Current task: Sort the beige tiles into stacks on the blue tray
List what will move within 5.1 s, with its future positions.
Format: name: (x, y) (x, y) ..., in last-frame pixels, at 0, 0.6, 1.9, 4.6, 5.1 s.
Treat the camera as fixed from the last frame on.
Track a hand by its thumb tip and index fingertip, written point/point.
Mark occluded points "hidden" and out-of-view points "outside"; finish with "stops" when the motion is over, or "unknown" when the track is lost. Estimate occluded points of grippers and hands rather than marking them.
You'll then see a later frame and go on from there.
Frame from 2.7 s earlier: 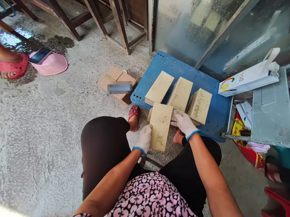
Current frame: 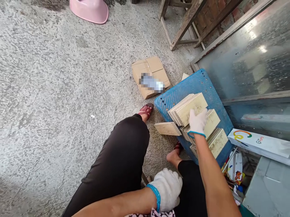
beige tile: (168, 128) (168, 129) (166, 132) (195, 117) (195, 109)
left hand: (182, 196)/(179, 185) (176, 196)/(170, 185) (174, 194)/(167, 183) (184, 160)/(184, 155) (183, 165)/(184, 160)
right hand: (193, 109)/(205, 108) (171, 136)/(177, 130) (170, 137)/(171, 133) (191, 112)/(198, 111) (190, 104)/(196, 106)

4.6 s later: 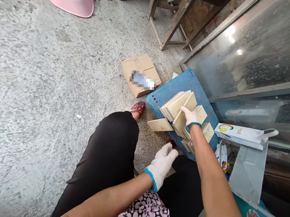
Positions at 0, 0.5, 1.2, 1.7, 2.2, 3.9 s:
beige tile: (184, 113) (184, 106) stops
beige tile: (160, 125) (160, 125) (160, 125) (160, 125) (160, 125) (167, 141)
left hand: (175, 152)/(175, 148) (174, 157)/(175, 153) (175, 158)/(176, 156) (171, 153)/(173, 152) (171, 154)/(173, 152) (164, 136)/(166, 141)
right hand: (181, 108)/(187, 108) (180, 101)/(186, 103) (184, 101)/(191, 104) (170, 132)/(170, 128) (166, 133)/(167, 127) (165, 150)/(179, 139)

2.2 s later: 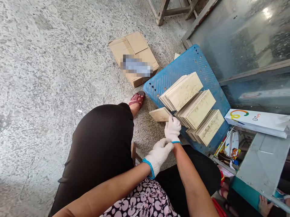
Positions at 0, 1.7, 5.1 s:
beige tile: (160, 115) (168, 133) (187, 92)
left hand: (172, 146)/(174, 144) (163, 128)/(165, 133) (166, 141)/(166, 137)
right hand: (168, 123)/(169, 117) (165, 142)/(181, 129) (167, 120)/(167, 119)

